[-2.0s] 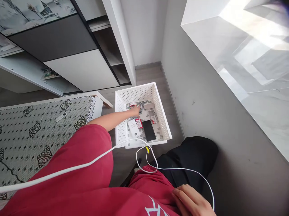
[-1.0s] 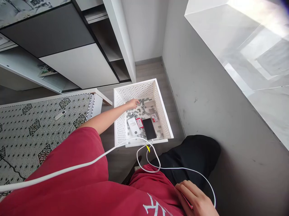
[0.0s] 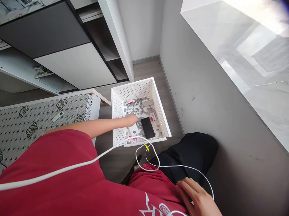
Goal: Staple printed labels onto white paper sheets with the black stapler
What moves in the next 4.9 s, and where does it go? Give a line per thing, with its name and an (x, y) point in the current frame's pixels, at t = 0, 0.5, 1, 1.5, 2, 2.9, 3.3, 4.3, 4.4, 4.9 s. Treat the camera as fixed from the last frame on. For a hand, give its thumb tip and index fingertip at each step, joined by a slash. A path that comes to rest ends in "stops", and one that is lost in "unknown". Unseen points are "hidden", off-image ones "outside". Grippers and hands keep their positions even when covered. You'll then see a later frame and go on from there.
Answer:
left hand: (132, 128)/(134, 124) (136, 123)/(135, 118) (137, 119)/(139, 117) (134, 117)/(136, 114) (131, 114)/(134, 109) (135, 115)/(138, 114) (133, 112)/(134, 111) (135, 111)/(136, 109) (136, 111)/(137, 110) (139, 105)/(137, 104)

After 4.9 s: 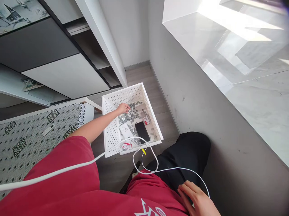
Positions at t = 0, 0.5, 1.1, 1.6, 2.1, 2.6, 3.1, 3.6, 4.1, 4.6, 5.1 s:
short strip of staples: hidden hidden hidden hidden (150, 103) (280, 108) outside outside hidden hidden hidden
left hand: (132, 111)/(131, 110) (135, 109)/(133, 107) (134, 105)/(133, 106) (134, 112)/(132, 110) (152, 101)/(154, 105) (283, 109)/(274, 113) outside outside outside outside outside
right hand: (180, 189)/(178, 194) (180, 188)/(178, 194) (181, 186)/(179, 192) (181, 187)/(179, 192) (184, 189)/(183, 198) (196, 203)/(198, 212) outside outside outside outside outside

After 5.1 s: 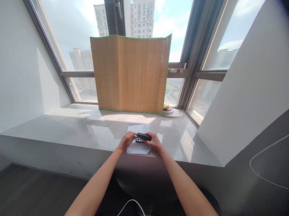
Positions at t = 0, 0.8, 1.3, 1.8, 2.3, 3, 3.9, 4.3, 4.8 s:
left hand: (136, 137)/(137, 137) (137, 139)/(137, 139) (138, 138)/(137, 138) (136, 137)/(136, 137) (137, 138)/(137, 138) (138, 140)/(139, 134) (125, 132)/(121, 128) (132, 127)/(132, 123) (139, 141)/(139, 136)
right hand: (144, 141)/(143, 137) (144, 141)/(143, 136) (145, 140)/(144, 135) (145, 139)/(145, 135) (145, 140)/(144, 136) (145, 140)/(146, 137) (143, 141)/(143, 138) (146, 141)/(146, 137) (156, 135)/(155, 135)

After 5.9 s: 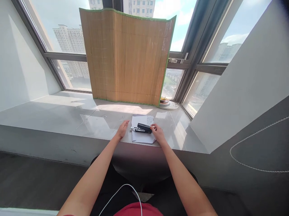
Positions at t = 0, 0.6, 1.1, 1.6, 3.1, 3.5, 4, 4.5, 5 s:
black stapler: (144, 128) (141, 126) (128, 128) (142, 126) (145, 128) stops
short strip of staples: hidden hidden hidden (122, 129) (161, 116) stops
left hand: (128, 122)/(130, 121) (116, 124)/(125, 120) (111, 127)/(121, 120) (115, 124)/(125, 120) (125, 122)/(125, 123) (127, 118)/(127, 119) (129, 124)/(130, 122) stops
right hand: (151, 126)/(150, 127) (142, 128)/(141, 125) (129, 132)/(124, 131) (143, 127)/(144, 123) (161, 123)/(160, 121) (159, 126)/(160, 122) (170, 119)/(167, 122) (161, 122)/(161, 128) (144, 132)/(145, 123)

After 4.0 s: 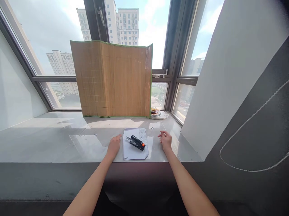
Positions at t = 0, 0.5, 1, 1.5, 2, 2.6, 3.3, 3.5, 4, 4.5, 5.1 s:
black stapler: (137, 143) (137, 143) (136, 143) (137, 143) (138, 143) (138, 144) (143, 142) (143, 144) (150, 143) (153, 142) (150, 140)
left hand: (121, 141)/(121, 138) (120, 141)/(123, 140) (120, 139)/(122, 141) (124, 138)/(126, 139) (127, 142)/(129, 141) (127, 142)/(130, 142) (130, 145)/(132, 145) (133, 148)/(132, 147) (135, 143)/(135, 140) (135, 148)/(136, 143) (147, 154)/(149, 145)
right hand: (161, 131)/(159, 133) (153, 135)/(154, 141) (137, 148)/(136, 138) (139, 148)/(138, 141) (140, 148)/(139, 141) (140, 147)/(138, 141) (145, 140)/(143, 138) (146, 141)/(144, 139) (153, 138)/(152, 137) (154, 143)/(151, 138) (152, 140)/(146, 135)

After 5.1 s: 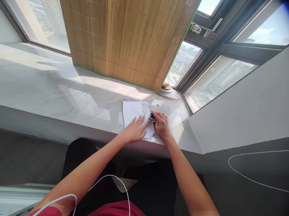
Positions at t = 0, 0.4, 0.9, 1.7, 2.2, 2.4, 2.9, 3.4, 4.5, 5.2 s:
white paper sheets with printed label: (138, 119) (138, 119) (138, 119) (138, 119) (138, 119) (138, 119) (138, 119) (138, 119) (154, 124) (153, 124)
left hand: (146, 131)/(150, 122) (146, 131)/(150, 123) (146, 132)/(151, 124) (146, 132)/(152, 124) (146, 132)/(150, 125) (146, 132)/(150, 125) (146, 132)/(151, 125) (146, 132)/(150, 125) (73, 101)/(58, 96) (74, 101)/(61, 98)
right hand: (155, 118)/(151, 111) (157, 118)/(152, 112) (155, 119)/(151, 116) (154, 120)/(150, 112) (153, 121)/(146, 114) (153, 121)/(146, 115) (153, 122)/(144, 116) (159, 119)/(155, 113) (157, 123)/(158, 118) (154, 109)/(154, 104)

